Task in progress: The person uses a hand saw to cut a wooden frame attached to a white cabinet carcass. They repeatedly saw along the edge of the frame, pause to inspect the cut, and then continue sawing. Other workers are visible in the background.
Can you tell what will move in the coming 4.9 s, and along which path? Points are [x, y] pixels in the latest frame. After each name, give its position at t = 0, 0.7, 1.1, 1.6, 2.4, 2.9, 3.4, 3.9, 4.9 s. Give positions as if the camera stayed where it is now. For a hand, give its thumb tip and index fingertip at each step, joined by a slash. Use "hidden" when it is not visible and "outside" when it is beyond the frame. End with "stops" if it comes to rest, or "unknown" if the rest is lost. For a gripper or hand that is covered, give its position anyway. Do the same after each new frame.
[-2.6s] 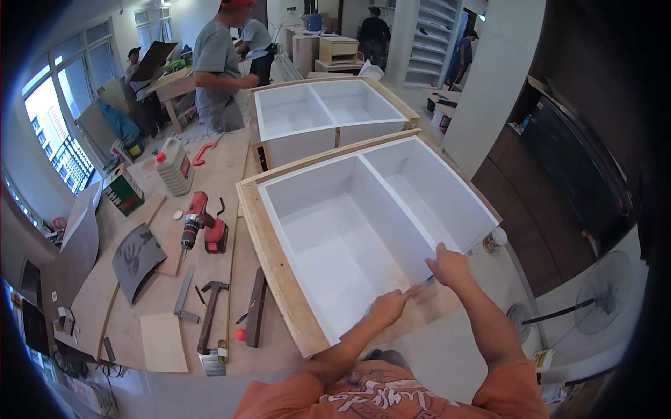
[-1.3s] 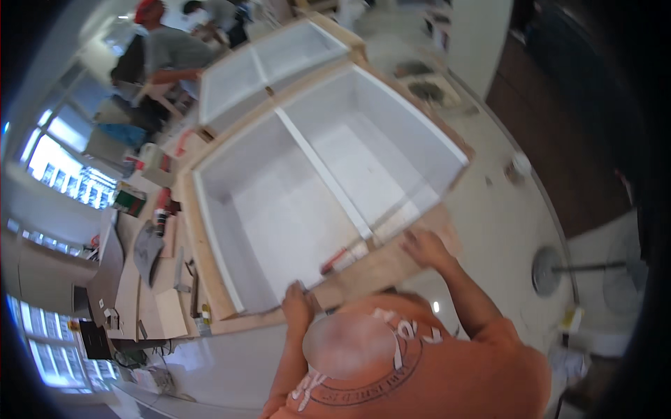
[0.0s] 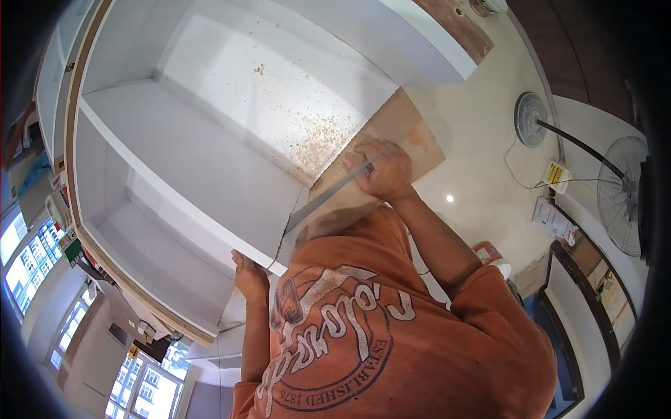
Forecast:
hand saw with orange and black handle: [301, 215] [303, 162] [281, 228] [272, 242] [259, 255] [267, 244] [271, 242] [268, 248] [262, 249]
left hand: [252, 263]/[244, 254] [276, 233]/[258, 206] [272, 245]/[268, 224] [264, 259]/[267, 243] [271, 257]/[275, 230] [273, 248]/[278, 227] [278, 243]/[283, 220] [278, 245]/[282, 226] [277, 252]/[280, 232]
right hand: [349, 161]/[361, 156] [352, 188]/[355, 168] [246, 194]/[262, 158] [255, 198]/[272, 174] [259, 189]/[280, 173] [258, 193]/[277, 177] [262, 190]/[283, 173] stops

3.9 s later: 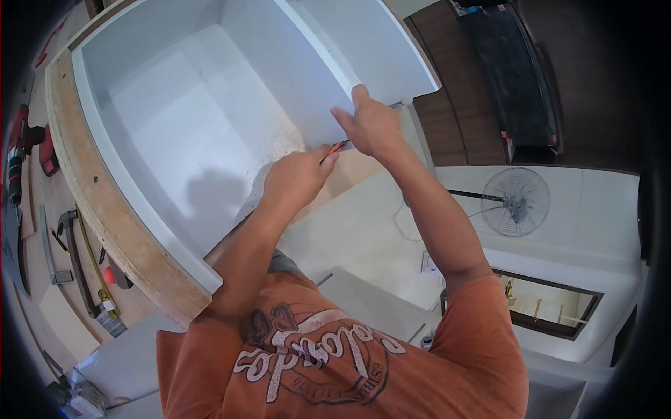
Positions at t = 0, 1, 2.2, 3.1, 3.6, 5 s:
hand saw with orange and black handle: [346, 142] [338, 145] [342, 143] [314, 168] [319, 161] [340, 142]
left hand: [327, 163]/[324, 155] [318, 174]/[319, 161] [317, 173]/[317, 158] [303, 194]/[300, 184] [303, 187]/[303, 176] [316, 170]/[316, 161]

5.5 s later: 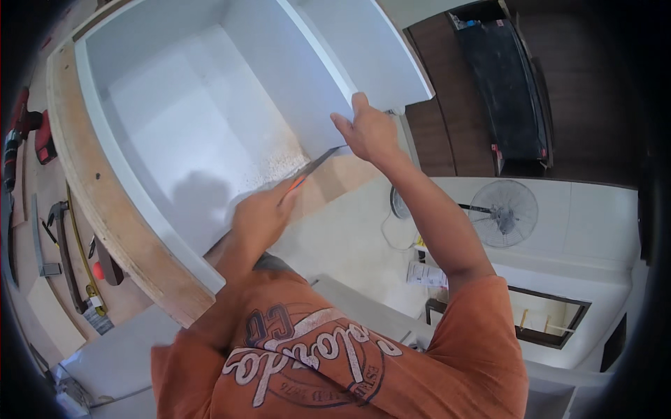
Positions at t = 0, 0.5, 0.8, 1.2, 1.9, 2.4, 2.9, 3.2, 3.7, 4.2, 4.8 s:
hand saw with orange and black handle: [316, 163] [306, 172] [319, 159] [337, 146] [337, 146] [333, 149] [302, 173] [325, 153] [335, 150] [347, 143] [347, 135]
left hand: [299, 187]/[299, 178] [291, 195]/[291, 188] [301, 185]/[301, 176] [322, 165]/[316, 160] [316, 172]/[310, 164] [311, 177]/[309, 169] [292, 197]/[290, 188] [306, 180]/[302, 172] [314, 166]/[313, 150] [298, 162]/[311, 142] [283, 161]/[291, 137]
right hand: [336, 118]/[357, 112] [337, 117]/[358, 111] [336, 117]/[358, 111] [336, 114]/[359, 108] [336, 116]/[358, 107] [338, 117]/[360, 108] [336, 118]/[358, 110] [337, 115]/[359, 106] [333, 117]/[350, 105] [370, 120]/[368, 116] [329, 187]/[326, 187]

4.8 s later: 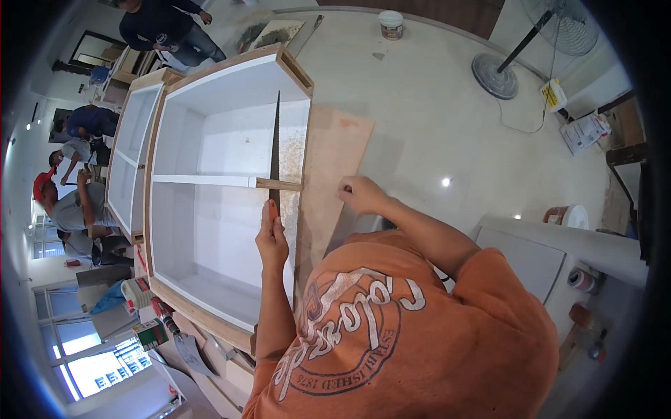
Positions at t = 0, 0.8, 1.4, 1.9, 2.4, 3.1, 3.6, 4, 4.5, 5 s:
hand saw with orange and black handle: [275, 173] [272, 186] [280, 182] [277, 190] stops
left hand: [276, 220]/[266, 203] [281, 237]/[277, 235] [287, 234]/[283, 228] [288, 225]/[279, 214] [317, 262]/[310, 250] [320, 304]/[324, 292] [283, 325]/[284, 320] [274, 321]/[273, 319] [273, 320]/[272, 319] [275, 319]/[269, 322]
right hand: [337, 193]/[341, 192] [325, 140]/[342, 118] [327, 140]/[345, 117] [257, 173]/[258, 142] [261, 170]/[256, 151] [267, 153]/[263, 135] [259, 156]/[258, 132] [248, 168]/[243, 145] [248, 174]/[243, 154] [243, 178]/[242, 162]

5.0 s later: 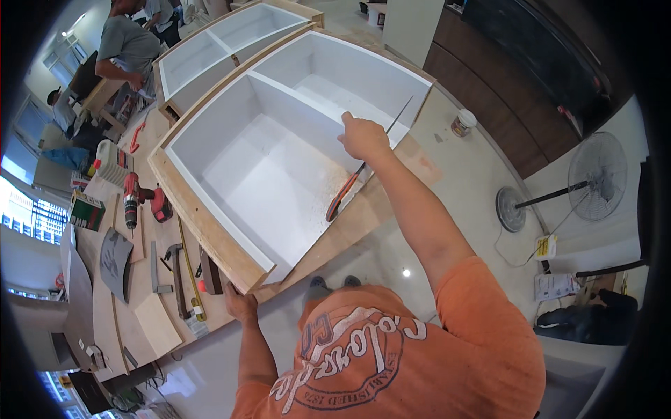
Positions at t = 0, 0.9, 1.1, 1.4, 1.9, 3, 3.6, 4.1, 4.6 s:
hand saw with orange and black handle: [361, 169] [361, 169] [361, 169] [361, 169] [361, 169] [361, 169] [366, 180] [372, 178] [355, 199]
left hand: [243, 283]/[233, 282] [237, 282]/[235, 281] [238, 283]/[237, 283] [238, 281]/[237, 282] [241, 284]/[238, 284] [279, 284]/[274, 288] [353, 214]/[342, 197] [358, 195]/[359, 190] [340, 218]/[342, 214]
right hand: [344, 138]/[352, 127] [339, 136]/[349, 122] [327, 129]/[342, 119] [327, 126]/[343, 117] [330, 133]/[345, 124] [331, 136]/[344, 124] [341, 144]/[350, 130] [351, 146]/[365, 135] [368, 159]/[380, 153]

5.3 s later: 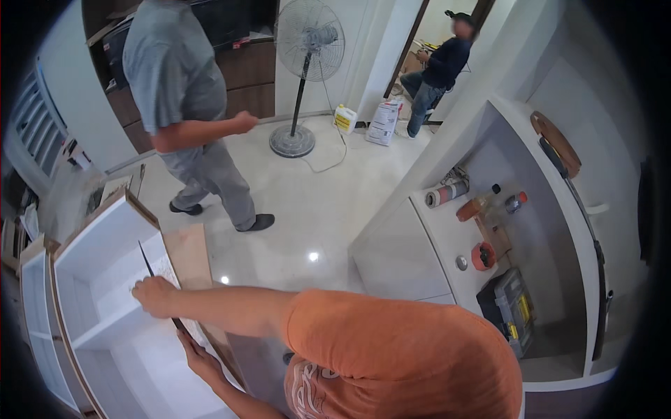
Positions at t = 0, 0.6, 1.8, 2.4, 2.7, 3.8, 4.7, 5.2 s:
hand saw with orange and black handle: [175, 319] [172, 315] [193, 324] [182, 310] [181, 308] [177, 296] [175, 312] [179, 324]
left hand: [191, 342]/[176, 331] [189, 344]/[176, 331] [215, 348]/[200, 336] [195, 332]/[195, 327] [192, 328]/[197, 325] [196, 325]/[185, 320] [186, 331]/[186, 338] [191, 344]/[189, 351]
right hand: [148, 308]/[143, 297] [145, 307]/[142, 303] [160, 297]/[157, 281] [157, 292]/[158, 277] [161, 288]/[161, 275] [158, 298]/[156, 282] [158, 305]/[152, 293] [156, 301]/[153, 294]

